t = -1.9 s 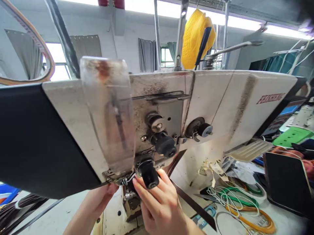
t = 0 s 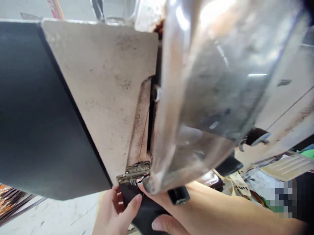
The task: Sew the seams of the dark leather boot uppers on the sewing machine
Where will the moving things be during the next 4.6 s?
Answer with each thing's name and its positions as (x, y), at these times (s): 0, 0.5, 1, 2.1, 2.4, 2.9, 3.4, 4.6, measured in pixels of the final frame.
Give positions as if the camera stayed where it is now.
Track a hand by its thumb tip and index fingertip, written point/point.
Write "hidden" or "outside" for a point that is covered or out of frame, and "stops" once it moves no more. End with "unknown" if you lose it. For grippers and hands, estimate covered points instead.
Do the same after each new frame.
dark leather boot upper: (145, 212) (141, 212) (141, 211) (148, 219) (149, 219) (148, 220) (136, 219) (132, 230)
left hand: (140, 188)/(131, 186) (130, 181)/(130, 198) (128, 182)/(130, 201) (138, 195)/(142, 219) (137, 193)/(139, 218) (140, 188)/(139, 214) (139, 201)/(144, 188) unknown
right hand: (154, 216)/(146, 203) (148, 210)/(143, 200) (152, 206)/(155, 205) (162, 220)/(142, 191) (164, 218)/(155, 210) (162, 210)/(150, 201) (167, 202)/(156, 186) outside

